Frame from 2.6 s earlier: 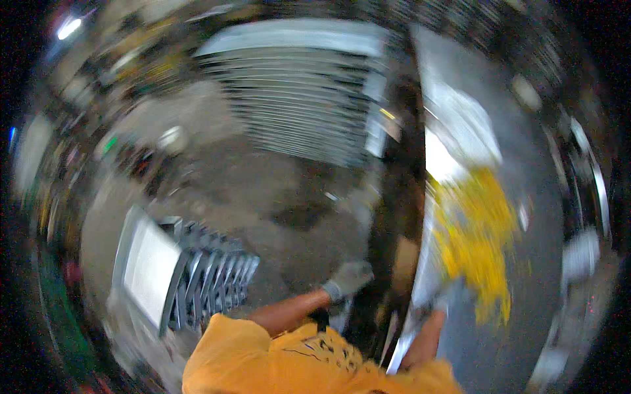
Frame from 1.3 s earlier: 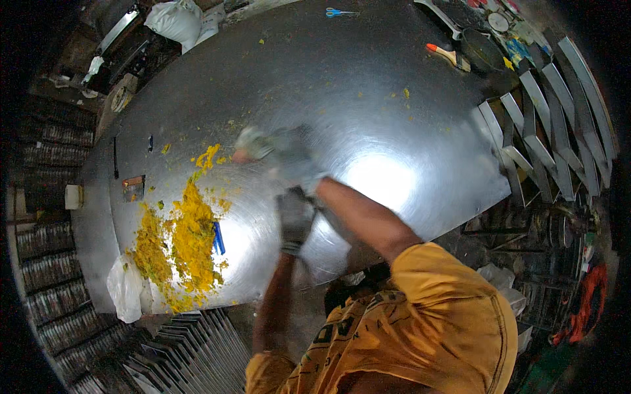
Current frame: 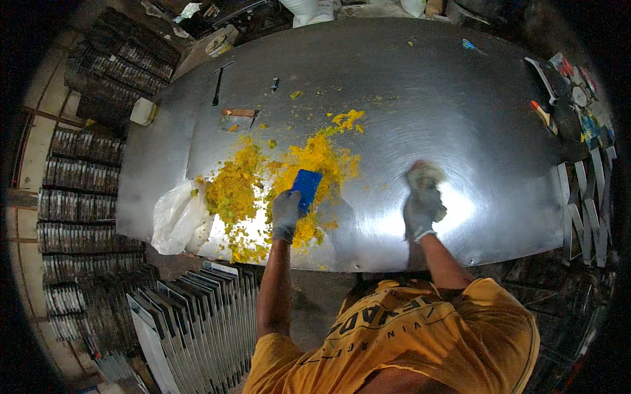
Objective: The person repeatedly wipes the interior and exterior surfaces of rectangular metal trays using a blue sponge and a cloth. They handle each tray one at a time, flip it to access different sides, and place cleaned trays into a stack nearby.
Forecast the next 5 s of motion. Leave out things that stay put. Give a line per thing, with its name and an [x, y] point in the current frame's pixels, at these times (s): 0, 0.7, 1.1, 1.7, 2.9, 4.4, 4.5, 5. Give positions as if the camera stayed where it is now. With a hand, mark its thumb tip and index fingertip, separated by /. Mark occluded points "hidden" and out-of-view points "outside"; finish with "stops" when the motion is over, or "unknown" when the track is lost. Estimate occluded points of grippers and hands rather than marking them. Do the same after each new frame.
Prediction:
grey-white cloth rag: [425, 180] [291, 133] [364, 165] [548, 229] stops
blue plastic scraper: [306, 189] [272, 175] [238, 169] [511, 174] [524, 232] [397, 212] [396, 210] [423, 218]
rectangular metal tray: [610, 197] [610, 197] [610, 197] [610, 197] [536, 155] [487, 154] [494, 162] [488, 147]
left hand: [297, 192]/[298, 197] [272, 196]/[273, 197] [240, 179]/[242, 178] [500, 184]/[495, 174] [452, 122]/[449, 118] [410, 159]/[390, 133] [420, 142]/[393, 105] [466, 75]/[456, 52]
right hand: [408, 186]/[408, 170] [267, 155]/[275, 153] [366, 175]/[369, 175] [531, 188]/[531, 174] [507, 236]/[514, 224] [388, 193]/[389, 191] [388, 183]/[384, 185] [417, 201]/[410, 200]

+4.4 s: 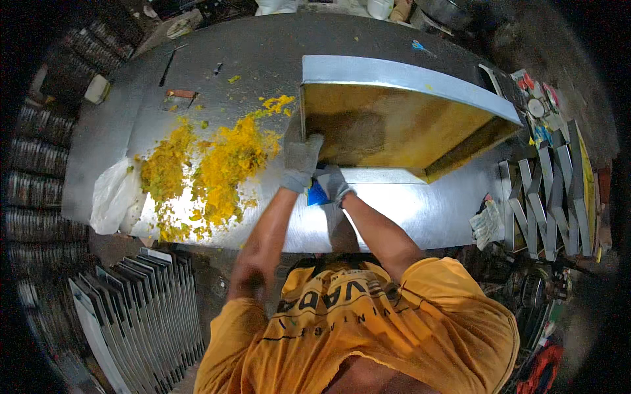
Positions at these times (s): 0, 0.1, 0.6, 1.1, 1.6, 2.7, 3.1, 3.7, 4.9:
blue plastic scraper: [317, 193] [314, 189] [339, 196] [364, 163] [412, 184] [417, 186] [419, 187] [371, 188] [449, 172]
rectangular metal tray: [394, 123] [388, 117] [392, 111] [360, 79] [387, 103] [374, 110] [385, 117] [388, 114] [412, 118]
left hand: [322, 134]/[305, 110] [326, 113]/[305, 80] [384, 54]/[379, 34] [271, 62]/[270, 34] [304, 148]/[296, 126] [306, 155]/[293, 138] [309, 160]/[299, 143] [311, 155]/[300, 139] [395, 66]/[394, 47]
right hand: [310, 174]/[311, 173] [308, 163]/[304, 165] [334, 180]/[328, 180] [366, 164]/[368, 168] [415, 156]/[417, 154] [341, 175]/[343, 172] [412, 163]/[412, 163] [350, 173]/[355, 174] [445, 159]/[442, 162]

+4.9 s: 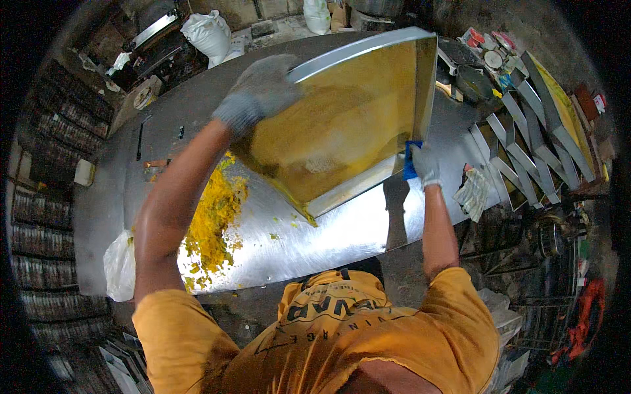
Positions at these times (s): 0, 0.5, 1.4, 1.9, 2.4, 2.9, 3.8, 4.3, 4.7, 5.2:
blue plastic scraper: [411, 160] [349, 181] [348, 175] [310, 222] [301, 219] [391, 191] [335, 211] [305, 221] [308, 225] [326, 219]
rectangular metal tray: [335, 128] [294, 118] [327, 143] [326, 136] [321, 135] [285, 129] [317, 164] [306, 161] [294, 162] [292, 158]
left hand: [292, 91]/[289, 73] [226, 192]/[214, 169] [291, 209]/[279, 209] [294, 210]/[286, 204] [304, 109]/[295, 81] [237, 202]/[217, 185] [294, 252]/[287, 248] [292, 234]/[281, 228] [283, 229]/[266, 222] [285, 224]/[266, 218]
right hand: [402, 149]/[402, 153] [339, 169]/[339, 168] [358, 165]/[363, 163] [305, 209]/[307, 206] [297, 211]/[298, 212] [386, 181]/[385, 184] [325, 183]/[329, 177] [303, 221]/[314, 228] [319, 222]/[319, 216] [313, 224]/[315, 222]

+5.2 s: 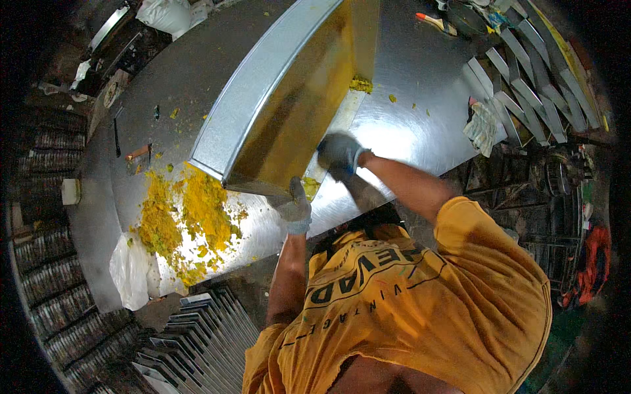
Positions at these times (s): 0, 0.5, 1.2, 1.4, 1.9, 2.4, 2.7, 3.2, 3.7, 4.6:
blue plastic scraper: [335, 165] [321, 194] [310, 175] [436, 114] [274, 177] [289, 199] [407, 110] [410, 150] [296, 171] [401, 129]
rectangular metal tray: [291, 103] [278, 105] [260, 59] [238, 60] [227, 50] [254, 77] [318, 112] [341, 127] [338, 122] [332, 122]
left hand: [294, 178]/[271, 174] [284, 179]/[259, 175] [209, 128]/[193, 122] [177, 135]/[166, 131] [162, 88]/[157, 87] [196, 115]/[196, 118] [254, 140]/[254, 139] [284, 143]/[274, 133] [282, 141]/[272, 132] [288, 136]/[273, 128]
right hand: [322, 173]/[324, 171] [311, 188]/[314, 185] [316, 158]/[317, 156] [409, 106]/[408, 108] [276, 152]/[280, 151] [292, 187]/[297, 188] [408, 109]/[406, 109] [404, 145]/[407, 146] [298, 177]/[302, 177] [393, 122]/[394, 123]

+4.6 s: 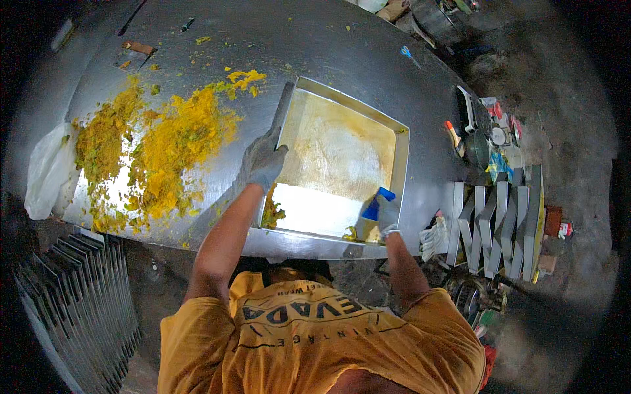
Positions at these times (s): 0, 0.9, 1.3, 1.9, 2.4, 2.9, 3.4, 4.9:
blue plastic scraper: [378, 204] [291, 127] [388, 143] [281, 90] [346, 109] [277, 154] [364, 192] [361, 190]
rectangular metal tray: [333, 164] [336, 165] [335, 159] [324, 143] [326, 140] [321, 136] [331, 149] [326, 153]
left hand: [287, 148]/[278, 130] [281, 146]/[275, 128] [276, 155]/[276, 133] [271, 157]/[265, 132] [276, 138]/[272, 123] [274, 138]/[262, 124] [265, 132]/[261, 129] [269, 119]/[259, 112]
right hand: [375, 195]/[374, 195] [286, 131]/[287, 134] [385, 135]/[387, 137] [278, 91]/[281, 97] [334, 95]/[334, 96] [277, 160]/[273, 157] [364, 195]/[366, 188] [367, 191]/[359, 187]

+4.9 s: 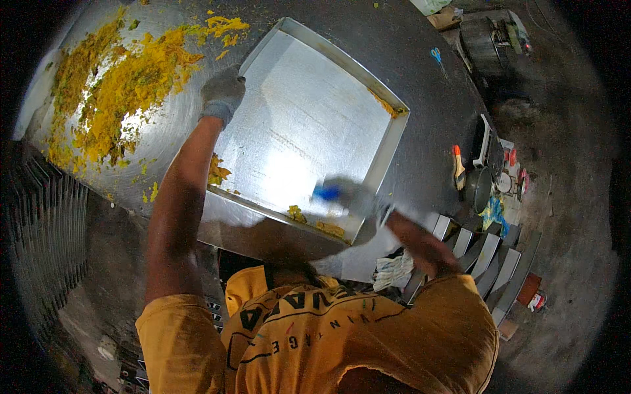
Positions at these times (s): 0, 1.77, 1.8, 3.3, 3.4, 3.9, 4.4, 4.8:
blue plastic scraper: [327, 193] [287, 169] [312, 153] outside [423, 29] [469, 114] [405, 161] [401, 154]
rectangular metal tray: [301, 136] [295, 131] [297, 131] [319, 92] [324, 100] [323, 137] [341, 109] [313, 74]
left hand: [247, 76]/[241, 65] [252, 85]/[245, 78] [254, 84]/[248, 76] [209, 54]/[225, 4] [200, 76]/[219, 21] [194, 210]/[179, 91] [187, 124]/[195, 22] [151, 62]/outside
right hand: [333, 198]/[326, 188] [286, 175]/[286, 164] [314, 159]/[313, 154] outside [431, 36]/[424, 42] [486, 129]/[482, 125] [431, 181]/[427, 166] [396, 154]/[399, 147]

